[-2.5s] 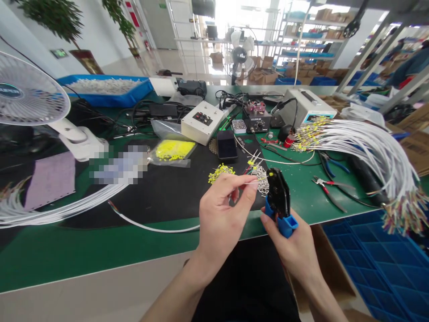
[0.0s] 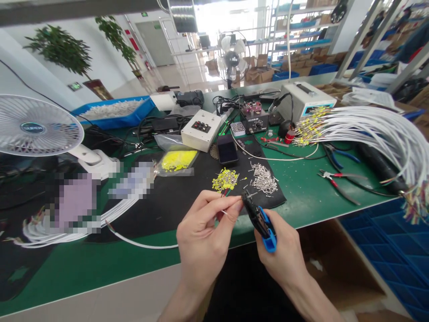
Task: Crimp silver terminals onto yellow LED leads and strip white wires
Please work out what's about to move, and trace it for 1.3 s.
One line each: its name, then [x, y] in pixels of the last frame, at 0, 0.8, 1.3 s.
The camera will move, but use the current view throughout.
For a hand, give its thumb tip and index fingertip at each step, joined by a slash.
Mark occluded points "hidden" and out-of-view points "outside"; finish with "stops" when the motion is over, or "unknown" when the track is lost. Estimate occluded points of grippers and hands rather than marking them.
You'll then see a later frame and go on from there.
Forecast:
blue-handled crimping tool: [261, 224] [269, 212] [305, 227]
white cable with yellow terminals: [174, 246] [175, 258] [185, 246]
left hand: [238, 206]/[243, 201] [250, 192]/[253, 188] [256, 192]/[259, 190]
right hand: [259, 231]/[256, 219] [258, 217]/[260, 219] [296, 234]/[284, 219]

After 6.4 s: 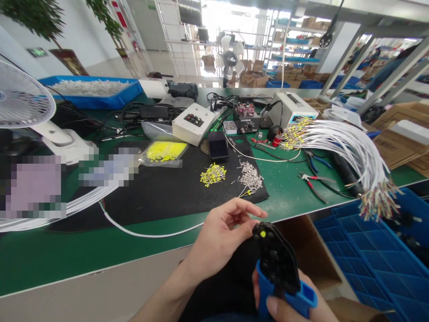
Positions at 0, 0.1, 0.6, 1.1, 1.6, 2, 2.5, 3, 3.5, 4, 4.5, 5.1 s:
blue-handled crimping tool: hidden [278, 255] [279, 240] [282, 195] [281, 192] [279, 194] [277, 196] [264, 209] [256, 213] [262, 203] [269, 188] [271, 196]
white cable with yellow terminals: [176, 233] [176, 233] [176, 233] [179, 231] [179, 229] [174, 227] [175, 226] [181, 233] [182, 235] [180, 235] [166, 245] [137, 304]
left hand: [262, 221]/[260, 218] [254, 215]/[252, 212] [236, 208]/[233, 204] [240, 195]/[241, 196] [241, 177]/[242, 176] [256, 176]/[258, 172] [256, 177]/[258, 174] [247, 185]/[251, 183] [241, 191]/[245, 189] [248, 182]/[251, 180] [259, 167]/[263, 168] [260, 174]/[261, 175]

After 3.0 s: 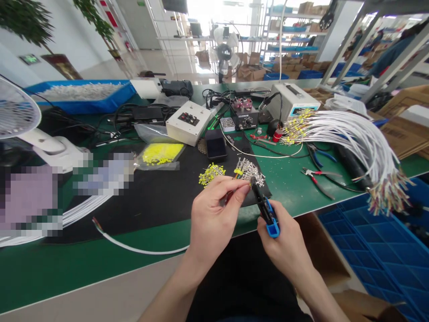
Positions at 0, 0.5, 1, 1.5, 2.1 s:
blue-handled crimping tool: [266, 211] [259, 216] [264, 205] [271, 188] [274, 197]
white cable with yellow terminals: [171, 252] [174, 252] [171, 254] [155, 267] outside
left hand: [247, 189]/[251, 186] [240, 195]/[244, 192] [247, 185]/[250, 182] [259, 167]/[263, 168] [260, 176]/[261, 176]
right hand: [262, 223]/[260, 205] [262, 227]/[259, 208] [261, 213]/[259, 208] [259, 194]/[263, 203] [262, 210]/[264, 208]

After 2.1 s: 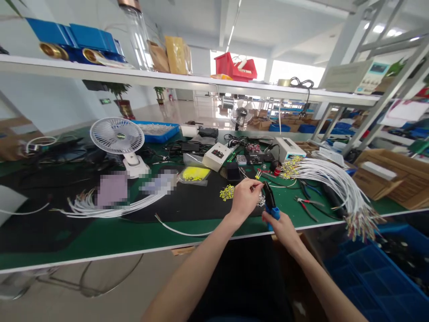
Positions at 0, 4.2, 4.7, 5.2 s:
blue-handled crimping tool: [271, 204] [277, 206] [277, 206] [281, 207]
white cable with bare wire ends: hidden [145, 210] [148, 211] [170, 207]
left hand: [262, 185]/[263, 186] [183, 210]/[182, 207] [190, 196]/[188, 198] [209, 208]/[214, 201]

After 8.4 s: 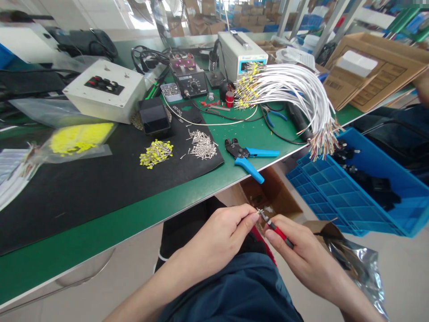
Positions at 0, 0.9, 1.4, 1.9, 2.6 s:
white cable with bare wire ends: [161, 259] [168, 251] [268, 209] [276, 210] [277, 205]
red-handled wire cutters: [275, 229] [280, 227] [286, 226] [292, 226] [288, 219]
left hand: [259, 214]/[261, 231] [266, 212]/[267, 229] [273, 211]/[273, 227] [280, 211]/[279, 227] [279, 206]/[279, 217]
right hand: [268, 235]/[270, 247] [272, 231]/[282, 249] [278, 227]/[289, 247] [284, 228]/[293, 250] [280, 218]/[285, 236]

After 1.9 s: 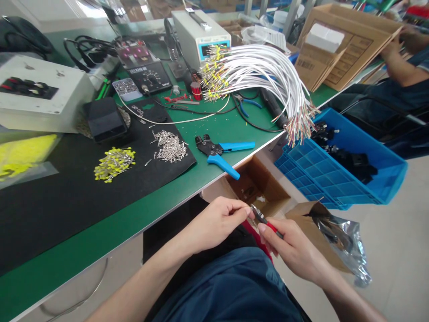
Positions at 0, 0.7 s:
white cable with bare wire ends: [249, 209] [256, 201]
red-handled wire cutters: [267, 224] [268, 213]
left hand: [252, 210]/[254, 226] [257, 202]/[258, 213]
right hand: [260, 226]/[271, 247] [261, 213]/[268, 230]

